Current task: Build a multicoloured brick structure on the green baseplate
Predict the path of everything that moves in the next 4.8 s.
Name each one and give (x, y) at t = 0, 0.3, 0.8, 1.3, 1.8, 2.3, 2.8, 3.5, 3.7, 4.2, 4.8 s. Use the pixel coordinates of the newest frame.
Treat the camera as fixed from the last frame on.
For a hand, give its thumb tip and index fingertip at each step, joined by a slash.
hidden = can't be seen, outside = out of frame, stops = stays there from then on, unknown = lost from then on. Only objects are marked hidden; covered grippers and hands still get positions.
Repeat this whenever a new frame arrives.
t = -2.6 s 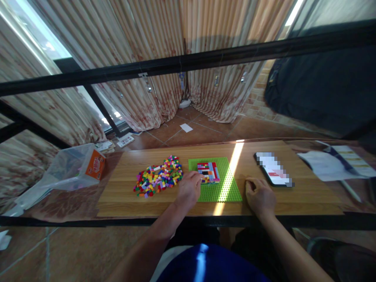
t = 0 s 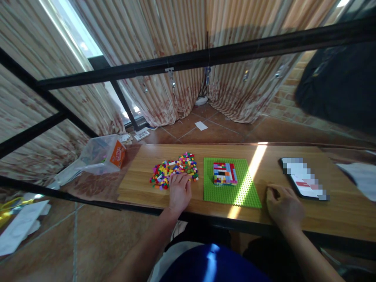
small white brick: hidden hidden (198, 178) (205, 179) (220, 171) (224, 169) hidden hidden hidden hidden hidden
left hand: (189, 181)/(193, 178) (195, 183)/(195, 180) (198, 179)/(198, 180) (203, 181)/(206, 182) (219, 179)/(222, 175) (217, 178)/(223, 174) (219, 178)/(222, 170) (220, 179)/(225, 172) (220, 180)/(226, 171) (188, 183)/(191, 174) (195, 183)/(195, 182)

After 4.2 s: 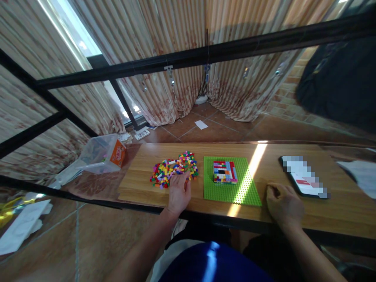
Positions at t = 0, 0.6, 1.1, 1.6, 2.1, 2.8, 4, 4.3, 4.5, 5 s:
small red brick: hidden hidden hidden hidden (199, 179) (219, 173) hidden hidden hidden hidden
left hand: (188, 182)/(191, 173) (195, 182)/(195, 181) (196, 181)/(196, 182) (196, 180)/(198, 179) (199, 179)/(202, 180) (218, 177)/(221, 177) (218, 178)/(218, 180) (218, 180)/(220, 180) (218, 181)/(219, 180) (208, 185)/(212, 175)

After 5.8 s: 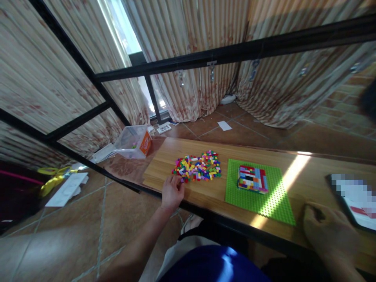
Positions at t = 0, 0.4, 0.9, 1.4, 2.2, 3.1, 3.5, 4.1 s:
left hand: (181, 183)/(182, 180) (184, 182)/(186, 179) (238, 188)/(245, 189) (249, 187)/(254, 187) (251, 186)/(252, 186) (251, 186)/(250, 191) (241, 191)/(246, 189) (188, 180)/(192, 178)

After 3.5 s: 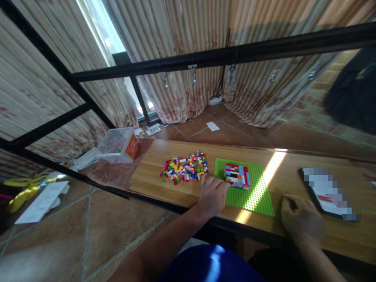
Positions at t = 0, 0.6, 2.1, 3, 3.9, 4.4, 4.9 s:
small green brick: hidden hidden hidden (212, 186) (231, 182) stops
left hand: (227, 189)/(231, 187) (177, 182)/(181, 180) (214, 183)/(213, 183) (209, 189)/(211, 189) (229, 182)/(232, 184) (230, 184)/(232, 186) (222, 187)/(226, 184)

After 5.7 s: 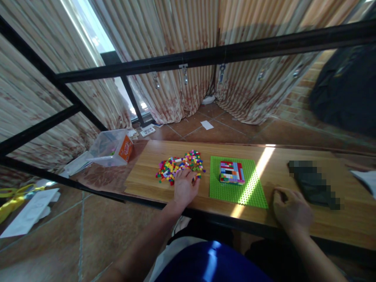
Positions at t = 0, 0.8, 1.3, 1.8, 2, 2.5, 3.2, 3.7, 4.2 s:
small pale blue brick: hidden hidden (214, 178) (223, 175) (223, 174) (222, 174) (221, 173) (221, 173) (226, 175)
left hand: (198, 179)/(197, 176) (201, 174)/(205, 174) (213, 180)/(219, 177) (221, 180)/(224, 174) (222, 179)/(225, 172) (221, 179)/(224, 172) (219, 176)/(223, 172) (219, 175)/(222, 171) (224, 177)/(226, 174)

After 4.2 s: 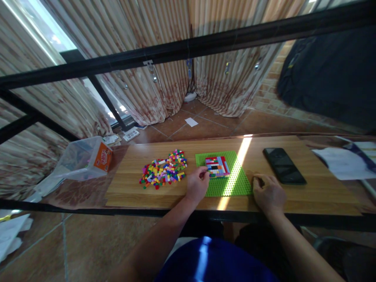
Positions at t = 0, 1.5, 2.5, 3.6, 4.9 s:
left hand: (207, 173)/(209, 170) (211, 171)/(209, 168) (208, 177)/(209, 173) (203, 187)/(205, 185) (186, 186)/(187, 179)
right hand: (256, 179)/(254, 177) (255, 177)/(250, 176) (252, 179)/(248, 177) (254, 180)/(253, 177) (218, 195)/(215, 191)

